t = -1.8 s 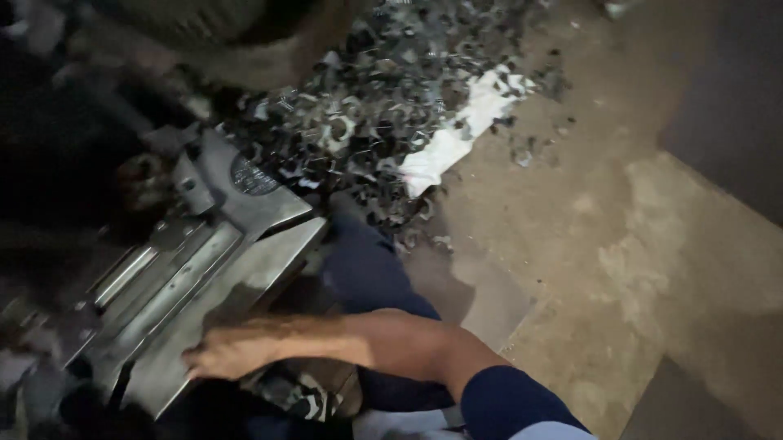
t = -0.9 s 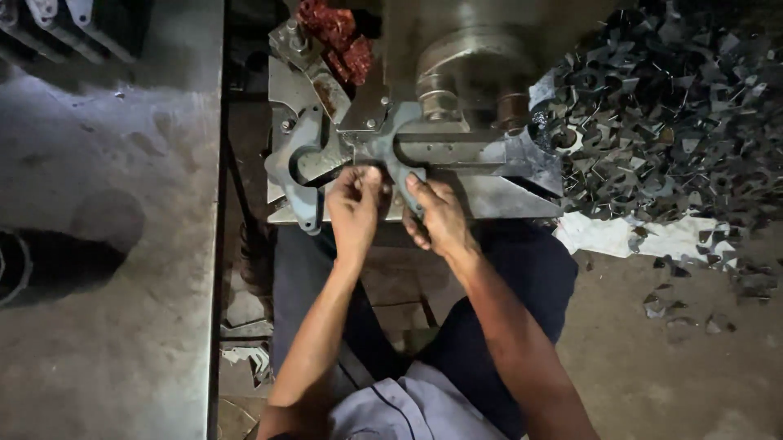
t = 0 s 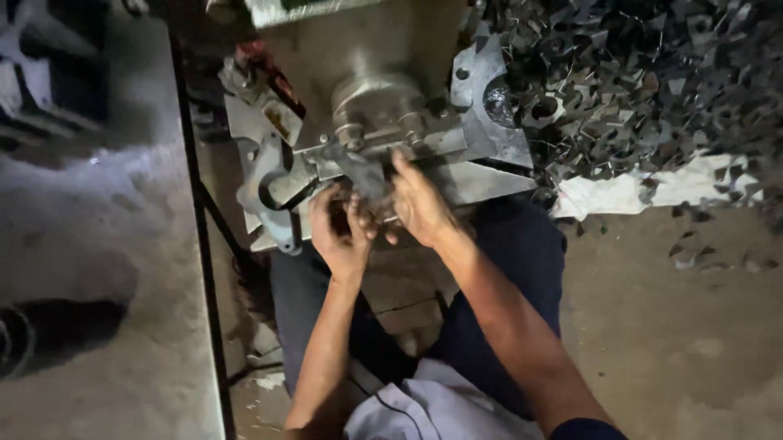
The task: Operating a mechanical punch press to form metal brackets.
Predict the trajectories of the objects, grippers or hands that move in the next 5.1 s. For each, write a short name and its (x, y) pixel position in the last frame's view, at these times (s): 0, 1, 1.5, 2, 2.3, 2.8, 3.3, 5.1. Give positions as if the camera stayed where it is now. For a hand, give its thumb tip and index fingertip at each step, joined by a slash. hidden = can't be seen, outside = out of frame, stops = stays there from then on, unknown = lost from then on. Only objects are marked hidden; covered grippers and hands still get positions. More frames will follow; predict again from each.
flat gray metal bracket: (361, 175) (398, 127) (410, 129) (392, 131) (363, 186) hidden hidden hidden
flat gray metal bracket: (254, 196) (254, 196) (254, 196) (262, 178) (256, 176) (330, 182) (341, 157) hidden
left hand: (350, 199)/(339, 187) (390, 196)/(384, 187) (364, 201)/(363, 186) (257, 194)/(240, 216) (242, 186)/(228, 212) (308, 189)/(306, 203) (336, 185)/(337, 190) unknown
right hand: (395, 158)/(365, 188) (394, 182)/(387, 171) (395, 182)/(388, 171) (401, 151)/(411, 118) (418, 170)/(418, 163) (375, 199)/(362, 220) (369, 172)/(364, 194) unknown

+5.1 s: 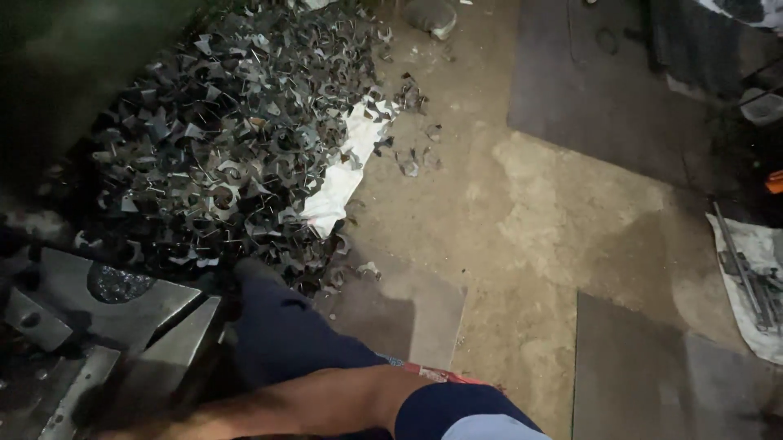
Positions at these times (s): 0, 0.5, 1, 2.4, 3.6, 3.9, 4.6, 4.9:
flat gray metal bracket: hidden hidden (53, 416) (88, 383) (144, 329) hidden hidden hidden

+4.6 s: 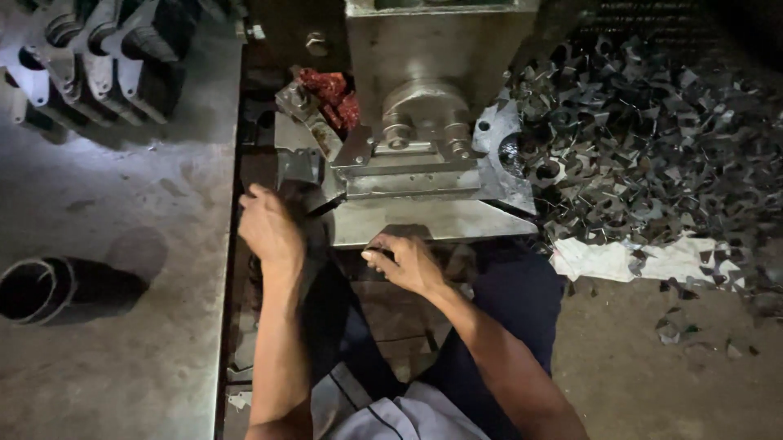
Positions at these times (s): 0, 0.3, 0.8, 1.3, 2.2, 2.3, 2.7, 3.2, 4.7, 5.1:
flat gray metal bracket: (297, 183) (327, 200) (387, 198) (381, 182) (406, 176) (394, 192) (426, 181) (439, 167) hidden hidden
flat gray metal bracket: hidden hidden (298, 205) (298, 205) (298, 205) (298, 205) (298, 205) (298, 205) (355, 215) (382, 191)
left hand: (272, 197)/(259, 196) (326, 194)/(315, 196) (370, 189)/(363, 191) (365, 201)/(361, 200) (377, 172)/(383, 162) (379, 184)/(377, 189) (412, 220)/(411, 217) (415, 218)/(418, 210) (344, 211)/(335, 223) (374, 169)/(363, 189)
right hand: (365, 254)/(368, 253) (380, 241)/(368, 256) (406, 212)/(393, 233) (400, 190)/(391, 214) (450, 179)/(432, 177) (461, 182)/(435, 169) (436, 206)/(426, 197) (439, 205)/(429, 200) (580, 170)/(563, 162) (404, 199)/(393, 212)

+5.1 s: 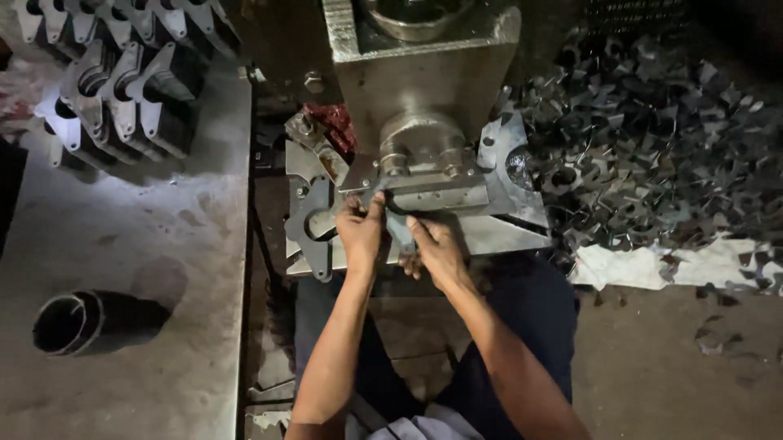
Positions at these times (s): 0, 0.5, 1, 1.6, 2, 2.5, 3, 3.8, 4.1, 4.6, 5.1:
flat gray metal bracket: (389, 214) (384, 210) (416, 194) (428, 196) (428, 185) (447, 194) (462, 221) hidden hidden hidden hidden
flat gray metal bracket: (303, 227) (303, 227) (303, 227) (303, 227) (303, 227) (314, 227) (309, 222) (310, 212) (380, 229) (373, 202) (374, 204)
left hand: (379, 194)/(370, 214) (370, 216)/(367, 223) (390, 221)/(387, 195) (397, 236)/(400, 229) (369, 243)/(370, 234) (307, 228)/(289, 242) (294, 229)/(278, 239) (308, 221)/(292, 232) (369, 223)/(364, 232) (369, 228)/(368, 229) (375, 233)/(374, 230)
right hand: (411, 221)/(402, 233) (408, 217)/(401, 231) (457, 200)/(438, 198) (435, 227)/(422, 210) (424, 231)/(425, 227) (438, 213)/(459, 177) (497, 204)/(497, 203) (383, 267)/(379, 277) (394, 247)/(382, 267) (390, 217)/(391, 237) (390, 216)/(387, 236)

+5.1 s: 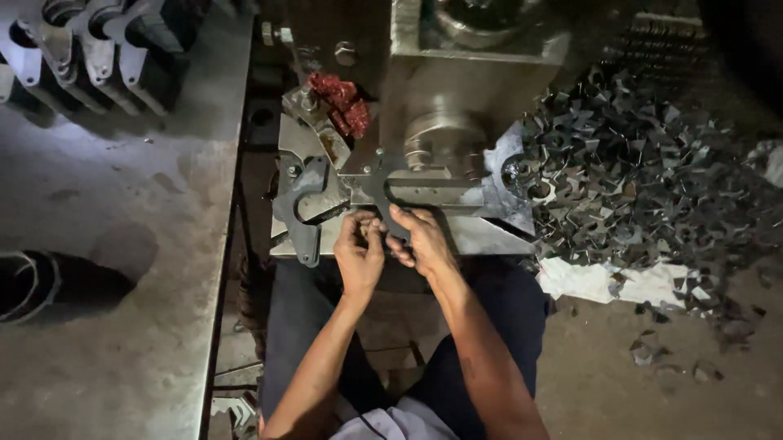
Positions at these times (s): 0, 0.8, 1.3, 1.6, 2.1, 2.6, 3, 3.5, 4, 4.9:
flat gray metal bracket: (379, 192) (408, 201) (459, 190) (461, 189) (474, 190) (457, 216) hidden hidden hidden hidden
flat gray metal bracket: (291, 209) (291, 209) (291, 209) (291, 209) (291, 209) (290, 199) (334, 203) (377, 196) (376, 199) (402, 215)
left hand: (376, 222)/(374, 219) (386, 199)/(384, 200) (406, 234)/(412, 228) (404, 237)/(408, 231) (361, 231)/(354, 214) (284, 209)/(264, 223) (327, 210)/(313, 228) (362, 210)/(359, 216) (367, 221)/(365, 220) (395, 220)/(397, 218)
right hand: (395, 207)/(388, 227) (468, 208)/(442, 203) (439, 225)/(430, 213) (429, 226)/(425, 220) (439, 213)/(466, 187) (478, 219)/(481, 211) (426, 232)/(403, 250) (393, 216)/(388, 238) (394, 213)/(388, 234) (434, 246)/(424, 248)

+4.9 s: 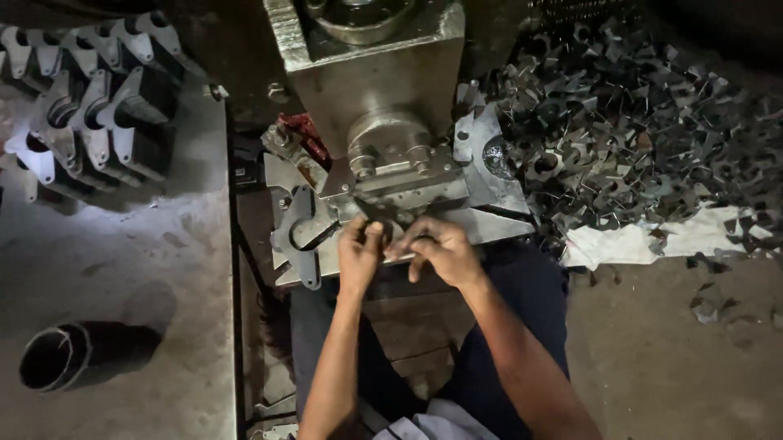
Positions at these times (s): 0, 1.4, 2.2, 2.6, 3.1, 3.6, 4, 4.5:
flat gray metal bracket: (382, 218) (431, 182) hidden hidden hidden hidden hidden hidden
left hand: (379, 224)/(381, 221) (286, 248)/(268, 262) (259, 244)/(259, 251) (267, 245)/(252, 248) (264, 239)/(234, 239) (277, 239)/(255, 248) (269, 243)/(246, 249) (269, 239)/(249, 249)
right hand: (416, 238)/(407, 243) (424, 196)/(424, 184) (378, 242)/(376, 246) (350, 278)/(355, 275) stops

